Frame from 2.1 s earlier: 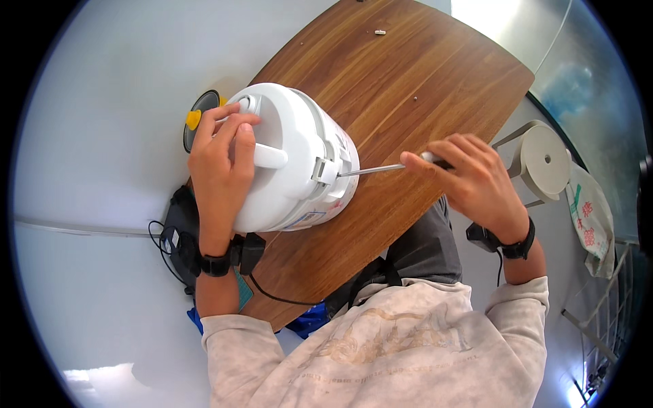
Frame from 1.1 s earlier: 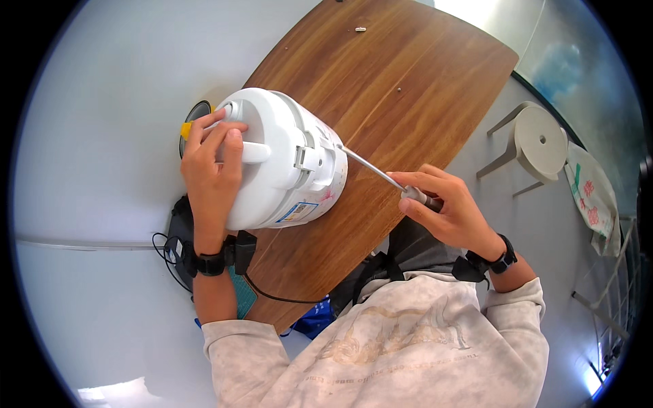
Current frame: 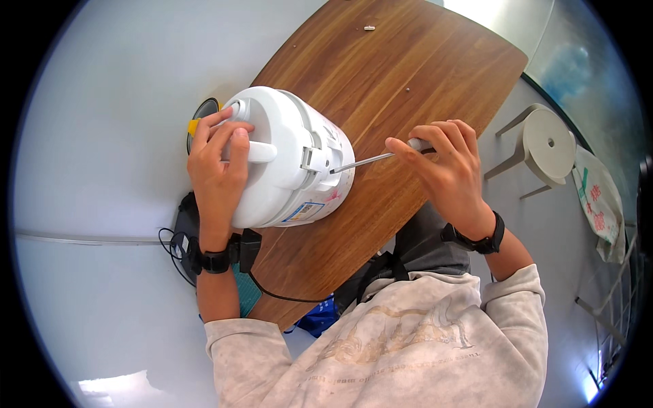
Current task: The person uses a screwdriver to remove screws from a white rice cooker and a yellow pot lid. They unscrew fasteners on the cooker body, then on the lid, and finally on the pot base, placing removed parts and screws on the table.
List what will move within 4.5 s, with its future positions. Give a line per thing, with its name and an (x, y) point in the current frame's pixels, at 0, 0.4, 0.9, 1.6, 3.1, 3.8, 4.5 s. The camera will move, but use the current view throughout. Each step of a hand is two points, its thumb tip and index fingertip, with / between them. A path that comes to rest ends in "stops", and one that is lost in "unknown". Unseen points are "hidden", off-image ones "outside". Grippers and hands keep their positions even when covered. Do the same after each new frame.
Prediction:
gray-handled screwdriver: (410, 147) (411, 141) (409, 139) (408, 145) (398, 168) (415, 150) (407, 148)
right hand: (416, 160)/(393, 143) (411, 155)/(391, 138) (413, 153)/(389, 135) (421, 159)/(390, 137) (403, 177)/(395, 162) (408, 165)/(392, 149) (406, 160)/(388, 139)

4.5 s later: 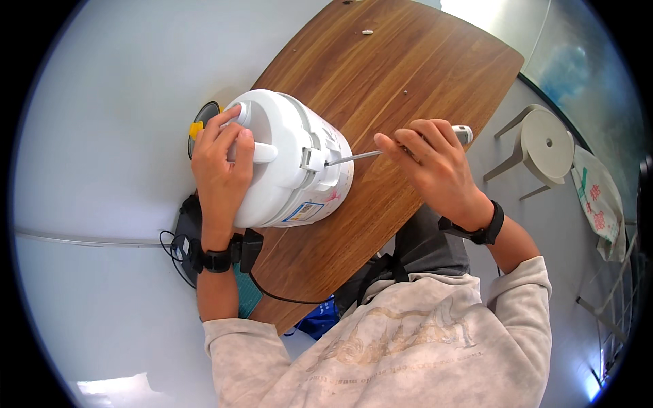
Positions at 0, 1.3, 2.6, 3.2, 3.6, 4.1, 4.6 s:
gray-handled screwdriver: (402, 147) (382, 197) (393, 195) (388, 180) (372, 197) (350, 133) (327, 85)
white rice cooker: (287, 159) (288, 162) (279, 167) (264, 164) (264, 164) (272, 102) (268, 61)
left hand: (245, 132)/(246, 138) (244, 130)/(240, 138) (260, 163)/(259, 134) (224, 213)/(206, 197) (278, 216)/(219, 187) (270, 135)/(239, 123) (249, 104)/(241, 99)
right hand: (402, 159)/(384, 138) (380, 206)/(388, 210) (391, 201)/(397, 206) (384, 184)/(384, 192) (346, 188)/(354, 177) (325, 107)/(336, 110) (307, 60)/(318, 69)

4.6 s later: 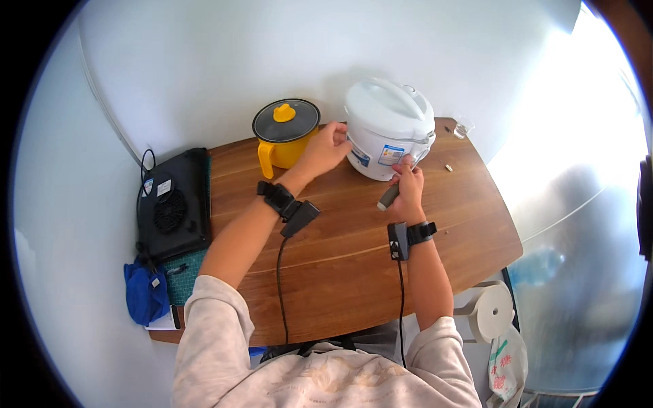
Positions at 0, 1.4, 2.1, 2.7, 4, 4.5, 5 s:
gray-handled screwdriver: (401, 181) (392, 284) (397, 273) (361, 279) (346, 279) (347, 275) (338, 274)
glass pot lid with yellow knob: (286, 118) (297, 212) (300, 239) (300, 246) stops
left hand: (349, 142)/(341, 129) (286, 208)/(301, 199) (264, 216)/(300, 219) (274, 236)/(300, 229) stops
right hand: (408, 154)/(404, 163) (386, 276)/(385, 259) (392, 276)/(396, 249) (368, 282)/(370, 267) (352, 288)/(355, 276) (352, 286)/(353, 269) (353, 288)/(343, 269)

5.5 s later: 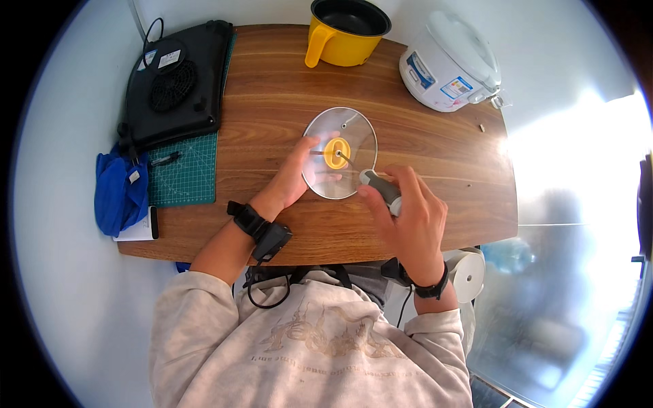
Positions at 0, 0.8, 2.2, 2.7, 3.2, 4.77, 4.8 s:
gray-handled screwdriver: (366, 176) (377, 169) (388, 160) (388, 156) (382, 153) (376, 158) (370, 160)
right hand: (370, 186)/(388, 178) (383, 179)/(401, 170) (391, 162)/(415, 156) (397, 157)/(419, 152) (392, 144)/(410, 139) (371, 167)/(378, 139) (367, 173)/(370, 146)

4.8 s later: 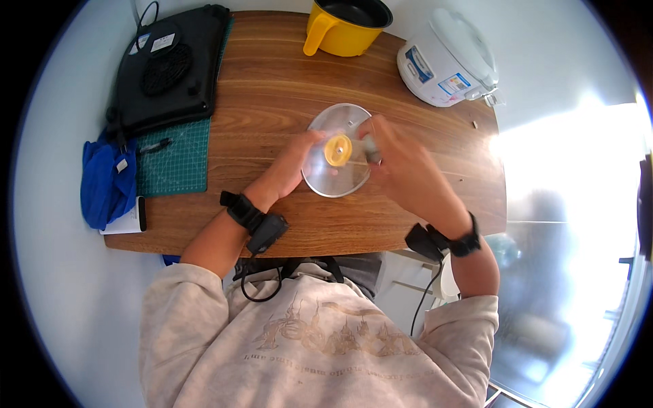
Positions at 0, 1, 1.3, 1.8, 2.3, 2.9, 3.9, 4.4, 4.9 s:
gray-handled screwdriver: (370, 150) (418, 200) (383, 207) (378, 205) (376, 204) (378, 211) (385, 204) (367, 209) (358, 214)
glass pot lid with yellow knob: (338, 150) (333, 143) (333, 143) (335, 146) (334, 146) (330, 152) (320, 164) (306, 158) (308, 160)
left hand: (321, 130)/(337, 133) (306, 122)/(329, 117) (305, 122)/(334, 120) (306, 123)/(337, 124) (306, 122)/(337, 125) (319, 126)/(341, 128) (317, 141)/(323, 151) (297, 132)/(304, 141) (303, 137)/(307, 146)
right hand: (367, 164)/(371, 136) (426, 206)/(419, 198) (388, 209)/(382, 203) (384, 204)/(374, 200) (383, 204)/(372, 201) (385, 209)/(369, 205) (391, 215)/(380, 193) (368, 219)/(361, 218) (364, 217)/(354, 216)

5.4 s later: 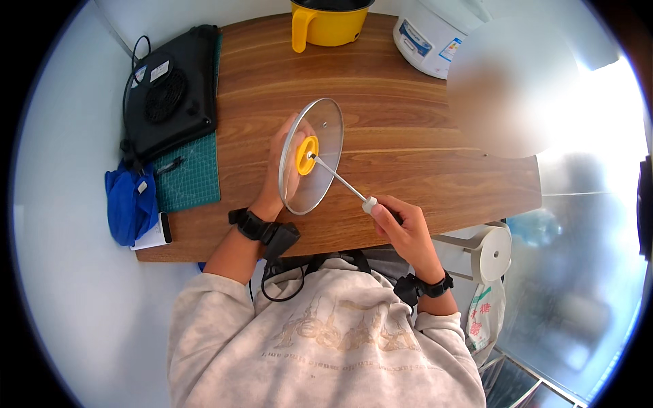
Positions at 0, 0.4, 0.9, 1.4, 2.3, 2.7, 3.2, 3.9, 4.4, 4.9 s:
gray-handled screwdriver: (368, 204) (377, 205) (353, 190) (354, 158) (362, 145) (372, 150) (376, 142) (373, 149) (368, 154) (368, 150)
glass pot lid with yellow knob: (310, 156) (322, 158) (279, 167) (273, 151) (287, 132) (295, 137) (296, 146) (287, 136) stops
left hand: (300, 132)/(308, 142) (309, 133)/(313, 142) (263, 143)/(275, 149) (253, 132)/(267, 140) (272, 111)/(285, 119) (281, 114)/(291, 125) (282, 119)/(289, 133) (267, 114)/(281, 122) (270, 116)/(282, 123) (272, 117)/(284, 128)
right hand: (374, 207)/(366, 206) (382, 204)/(371, 211) (356, 190)/(353, 197) (357, 159)/(359, 162) (364, 150)/(362, 145) (374, 155)/(371, 146) (380, 152)/(372, 130) (376, 155)/(367, 148) (371, 155)/(362, 159) (371, 162)/(363, 146)

